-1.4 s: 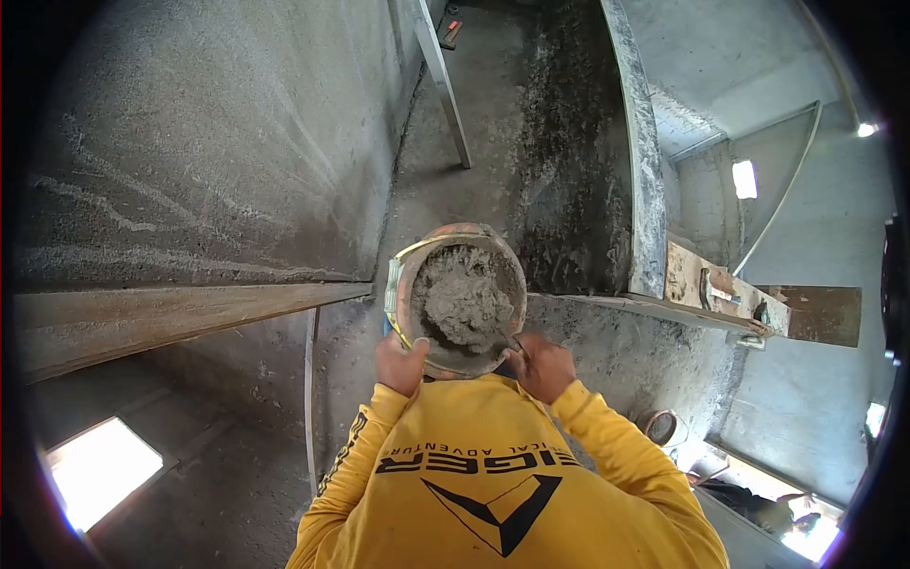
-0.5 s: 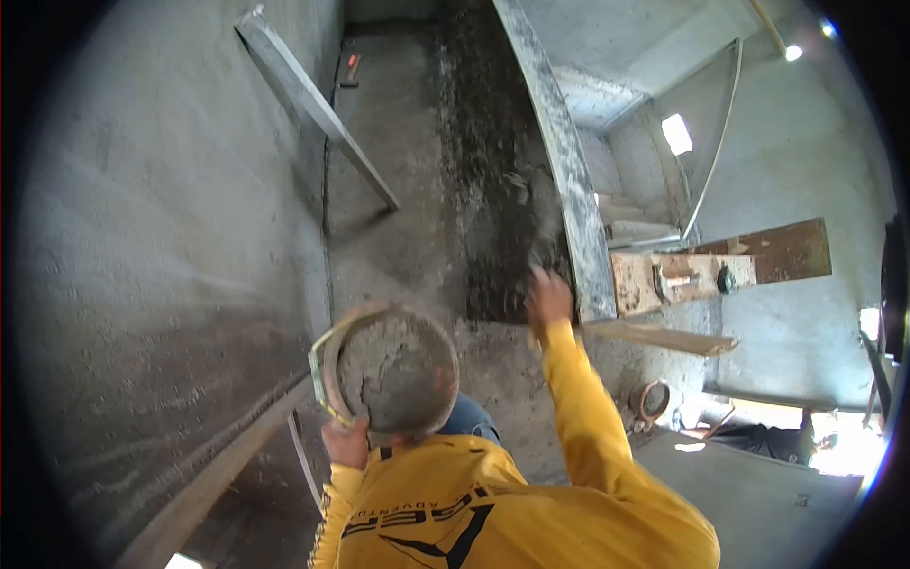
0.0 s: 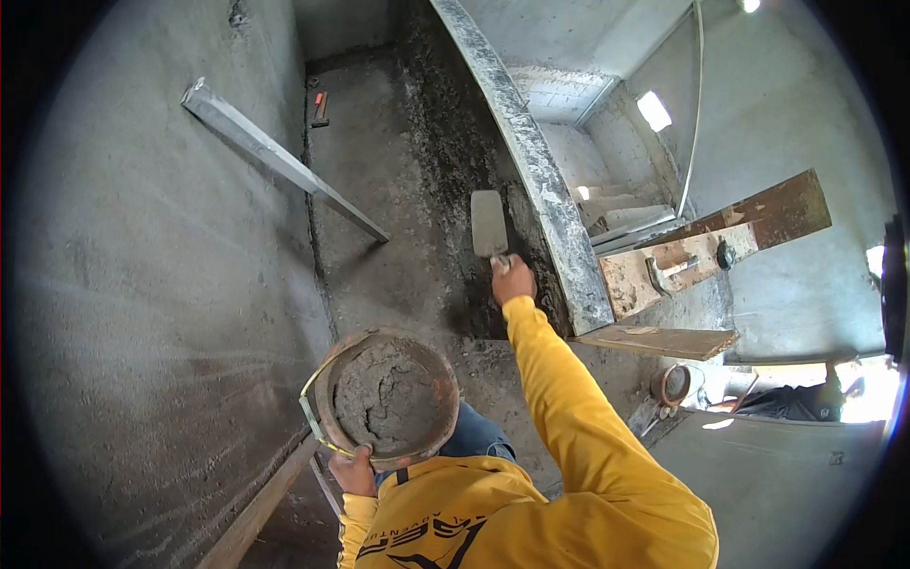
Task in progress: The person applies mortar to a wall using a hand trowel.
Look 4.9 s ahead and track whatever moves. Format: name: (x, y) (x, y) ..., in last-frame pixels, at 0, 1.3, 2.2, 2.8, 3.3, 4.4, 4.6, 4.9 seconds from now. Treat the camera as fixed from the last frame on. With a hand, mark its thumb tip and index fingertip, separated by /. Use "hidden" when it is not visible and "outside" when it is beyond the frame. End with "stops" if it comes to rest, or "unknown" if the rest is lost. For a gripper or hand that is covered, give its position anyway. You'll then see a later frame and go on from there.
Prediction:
round mortar bucket: (384, 397) (425, 397) (454, 406) (463, 397) (441, 377) (376, 346) (366, 348) (369, 351)
steel hand trowel: (491, 232) (532, 322) (508, 391) (482, 410) (440, 393) (393, 215) (517, 276) (473, 236)
left hand: (363, 446)/(364, 446) (371, 444)/(361, 438) (417, 444)/(408, 436) (434, 441)/(426, 440) (420, 419)/(410, 419) (352, 390)/(350, 384) (345, 397)/(339, 386) (343, 398)/(341, 389)
right hand: (497, 260)/(509, 262) (547, 367)/(553, 368) (541, 410)/(536, 398) (536, 417)/(539, 412) (476, 415)/(480, 403) (425, 237)/(425, 250) (524, 309)/(527, 318) (485, 268)/(498, 271)

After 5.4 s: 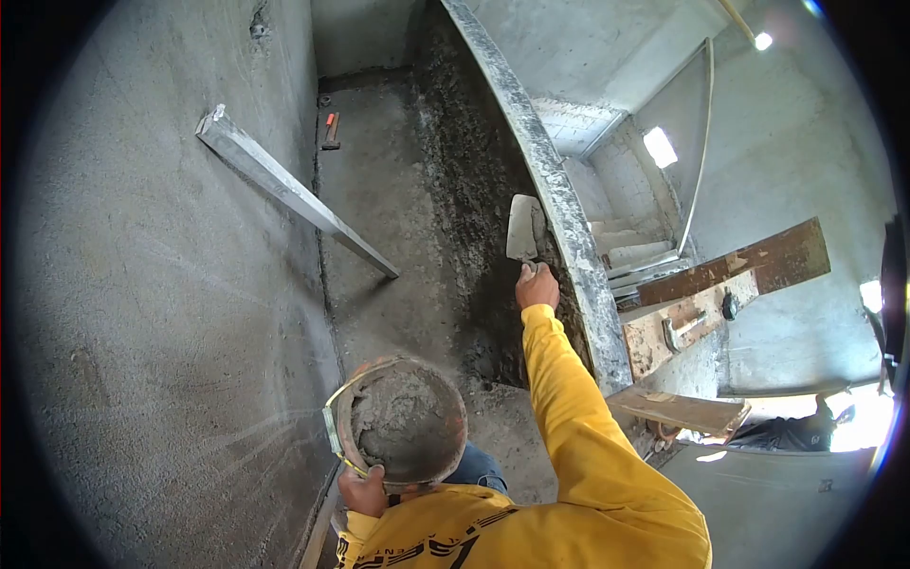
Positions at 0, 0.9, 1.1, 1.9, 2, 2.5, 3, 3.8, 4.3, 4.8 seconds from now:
round mortar bucket: (400, 422) (430, 429) (422, 428) (440, 433) (440, 439) (437, 434) (415, 437) hidden hidden (470, 423)
steel hand trowel: (523, 235) (464, 306) (477, 279) (447, 445) (436, 455) (459, 430) (446, 431) hidden hidden (586, 445)
left hand: (378, 468)/(375, 466) (405, 474)/(396, 466) (400, 471)/(391, 460) (420, 482)/(413, 480) (422, 484)/(415, 478) (415, 476)/(408, 473) (396, 483)/(393, 474) unknown
right hand: (525, 266)/(537, 270) (504, 338)/(517, 333) (494, 274)/(498, 288) (483, 456)/(487, 453) (474, 466)/(479, 462) (493, 458)/(503, 447) (478, 450)/(475, 453) unknown

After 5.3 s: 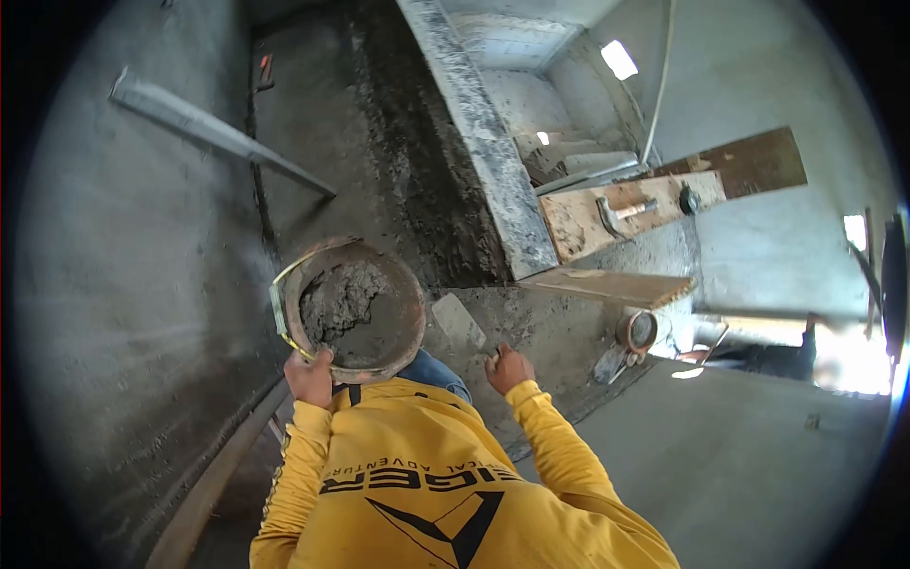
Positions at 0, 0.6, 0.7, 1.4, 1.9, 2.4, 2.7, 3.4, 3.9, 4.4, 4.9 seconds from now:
round mortar bucket: (351, 310) (340, 309) (340, 308) (367, 320) (353, 335) (361, 349) (347, 347) (340, 341) (328, 323) (307, 312) (283, 288)
steel hand trowel: (462, 326) (450, 253) (461, 257) (468, 315) (483, 327) (370, 337) (353, 353) (366, 345) (371, 311) (240, 222) (425, 242)
left hand: (326, 351)/(325, 347) (312, 351)/(312, 348) (313, 353)/(314, 352) (337, 358)/(336, 358) (328, 381)/(324, 372) (341, 393)/(335, 392) (333, 392)/(328, 386) (332, 386)/(324, 376) (315, 364)/(311, 361) (286, 347)/(284, 343) (269, 337)/(269, 346)
right hand: (488, 359)/(500, 354) (460, 288)/(474, 289) (471, 298)/(485, 298) (495, 359)/(506, 350) (509, 371)/(519, 362) (417, 356)/(417, 346) (403, 371)/(409, 362) (385, 376)/(388, 365) (413, 345)/(426, 340) (275, 232)/(288, 227) (435, 270)/(448, 274)

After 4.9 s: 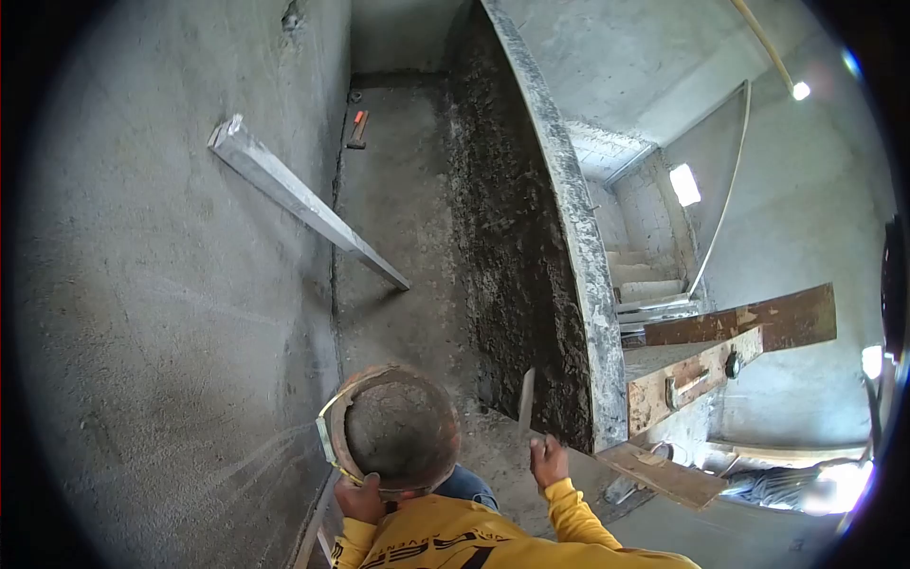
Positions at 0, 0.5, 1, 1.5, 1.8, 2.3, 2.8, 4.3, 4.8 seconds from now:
round mortar bucket: (392, 431) (429, 453) (447, 481) (451, 494) (455, 495) (460, 472) (416, 393) (430, 324) (411, 297)
steel hand trowel: (526, 408) (454, 436) (462, 489) (442, 502) (463, 486) (501, 444) (399, 257) (450, 320) (411, 321)
left hand: (374, 475)/(369, 480) (409, 494)/(403, 495) (421, 521)/(414, 515) (428, 531)/(420, 527) (431, 531)/(423, 530) (429, 498)/(422, 498) (387, 433)/(380, 436) (399, 373)/(393, 364) (385, 338)/(380, 337)
right hand: (533, 437)/(540, 438) (484, 444)/(482, 435) (509, 493)/(514, 487) (471, 521)/(477, 509) (499, 515)/(505, 502) (528, 478)/(541, 465) (443, 279)/(446, 286) (504, 337)/(510, 329) (446, 346)/(456, 341)

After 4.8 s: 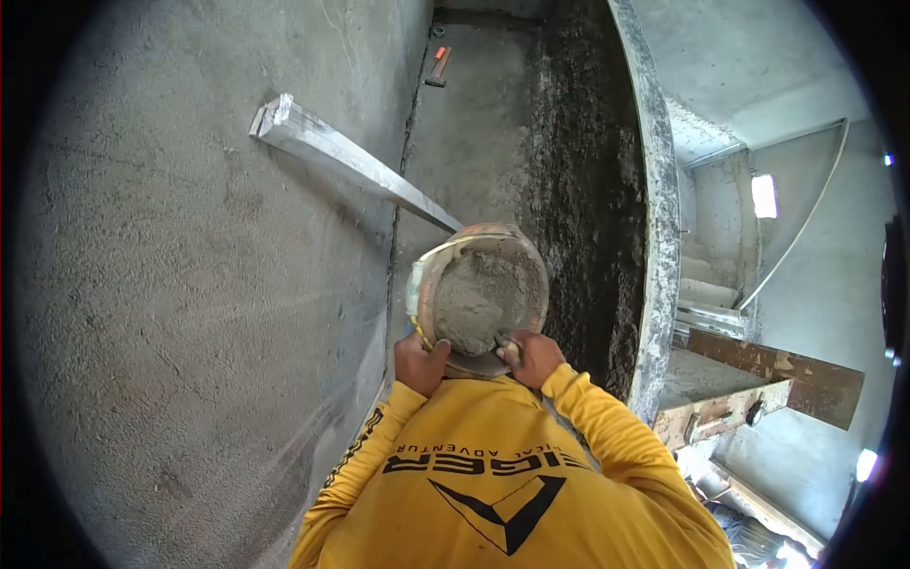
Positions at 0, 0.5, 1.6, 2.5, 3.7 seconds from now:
round mortar bucket: (479, 300) (483, 289) (475, 254) (478, 241) (508, 313)
steel hand trowel: (473, 317) (513, 300) (611, 226) (629, 117) (538, 297)
left hand: (445, 341)/(440, 335) (448, 326)/(441, 326) (438, 291)/(433, 294) (439, 273)/(432, 279) (472, 353)/(467, 348)
right hand: (503, 351)/(513, 344) (539, 343)/(548, 335) (608, 249)/(610, 258) (624, 145)/(629, 157) (568, 328)/(583, 317)

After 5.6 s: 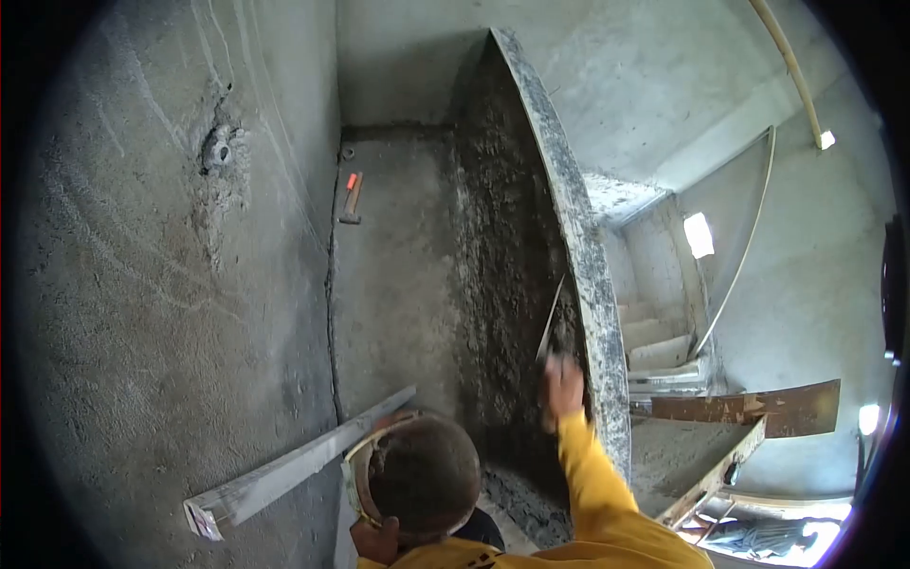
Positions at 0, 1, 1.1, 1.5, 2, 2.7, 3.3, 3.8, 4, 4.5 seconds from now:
round mortar bucket: (415, 477) (438, 465) (437, 460) (454, 455) (495, 403) (441, 233) (409, 183) (420, 178) (414, 179) (401, 169)
steel hand trowel: (549, 324) (538, 190) (543, 211) (523, 391) (564, 413) (497, 232) (425, 199) (431, 194) (441, 210) (404, 197)
left hand: (392, 519)/(384, 526) (406, 496)/(399, 492) (403, 495)/(397, 489) (423, 483)/(408, 486) (453, 430)/(444, 425) (413, 250)/(409, 258) (388, 202)/(376, 214) (389, 208)/(383, 216) (392, 211)/(383, 221) (375, 196)/(366, 209)
right hand: (548, 359)/(550, 354) (535, 226)/(543, 230) (538, 247)/(545, 250) (538, 424)/(531, 430) (567, 464)/(564, 461) (527, 276)/(529, 270) (455, 215)/(449, 207) (473, 200)/(481, 197) (470, 218)/(481, 220) (436, 209)/(444, 213)

